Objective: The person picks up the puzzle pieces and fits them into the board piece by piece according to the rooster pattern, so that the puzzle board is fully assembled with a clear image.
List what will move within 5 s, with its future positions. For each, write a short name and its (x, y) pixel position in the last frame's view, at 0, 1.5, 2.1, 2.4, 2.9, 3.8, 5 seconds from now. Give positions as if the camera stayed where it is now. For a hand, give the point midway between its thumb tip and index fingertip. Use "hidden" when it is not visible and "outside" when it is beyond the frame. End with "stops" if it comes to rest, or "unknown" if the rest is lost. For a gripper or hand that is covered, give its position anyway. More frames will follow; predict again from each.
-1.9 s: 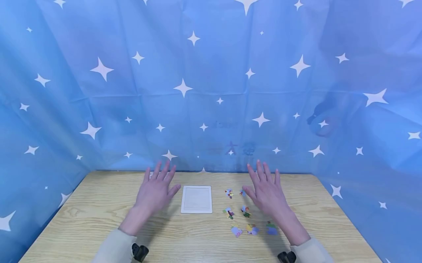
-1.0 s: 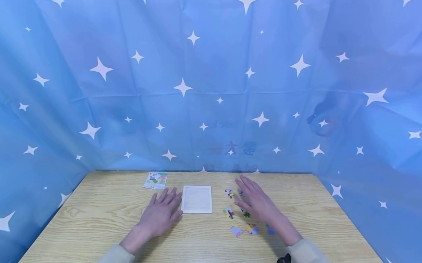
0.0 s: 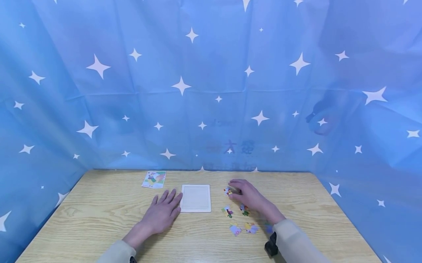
puzzle piece with rooster head: (228, 191) (227, 190) (221, 188) (211, 188) (199, 189) (188, 188) (187, 190)
right hand: (234, 190) (232, 190) (227, 186) (218, 185) (205, 186) (192, 187) (192, 190)

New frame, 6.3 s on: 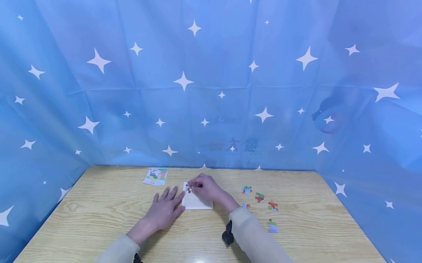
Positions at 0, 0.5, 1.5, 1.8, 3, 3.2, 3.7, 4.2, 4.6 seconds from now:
light blue and green puzzle piece: (247, 189) (247, 189) (246, 190) (247, 190) (247, 187) (244, 185) (226, 183) (208, 184) (199, 186)
right hand: (195, 187) (224, 181) (252, 188) (252, 189) (254, 186) (251, 184) (233, 181) (215, 182) (206, 184)

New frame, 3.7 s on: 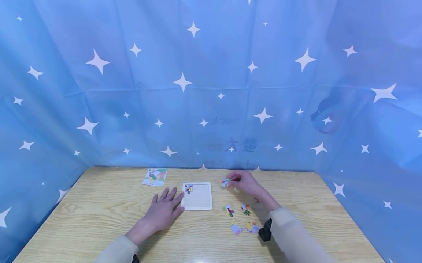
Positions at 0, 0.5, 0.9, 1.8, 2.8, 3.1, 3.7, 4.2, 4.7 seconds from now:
light blue and green puzzle piece: (226, 183) (207, 185) (198, 186) stops
right hand: (233, 182) (214, 183) (205, 185) (203, 185) (203, 186) (202, 187) (203, 189) (203, 187) (223, 182)

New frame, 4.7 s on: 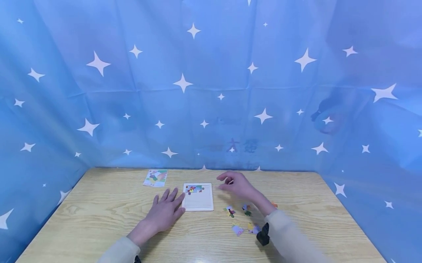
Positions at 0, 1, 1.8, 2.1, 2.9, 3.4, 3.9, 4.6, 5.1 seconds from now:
green and red puzzle piece: (259, 198) (260, 197) (259, 198) (258, 199) (247, 196) (248, 197) (247, 195) (240, 189) (221, 189)
right hand: (224, 183) (264, 194) (266, 199) (267, 200) (252, 196) (252, 198) (252, 196) (246, 187) (226, 186)

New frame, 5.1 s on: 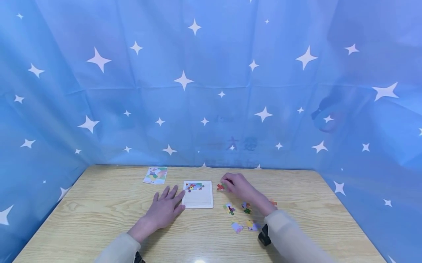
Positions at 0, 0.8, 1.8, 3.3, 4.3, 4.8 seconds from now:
green and red puzzle piece: (221, 187) (207, 187) stops
right hand: (226, 184) (211, 183) (209, 183) (208, 187) (221, 188) (236, 205)

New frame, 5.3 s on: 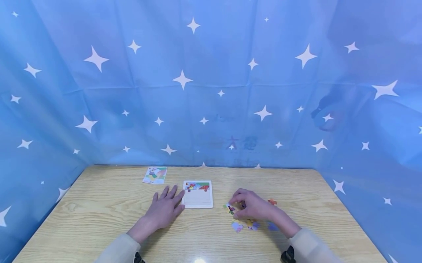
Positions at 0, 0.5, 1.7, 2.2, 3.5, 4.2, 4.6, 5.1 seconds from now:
green, white and dark puzzle piece: (229, 208) (229, 208) (226, 202) (203, 197) (193, 190) stops
right hand: (235, 211) (233, 209) (231, 199) (208, 193) (199, 187) (197, 186) (197, 187) (195, 191)

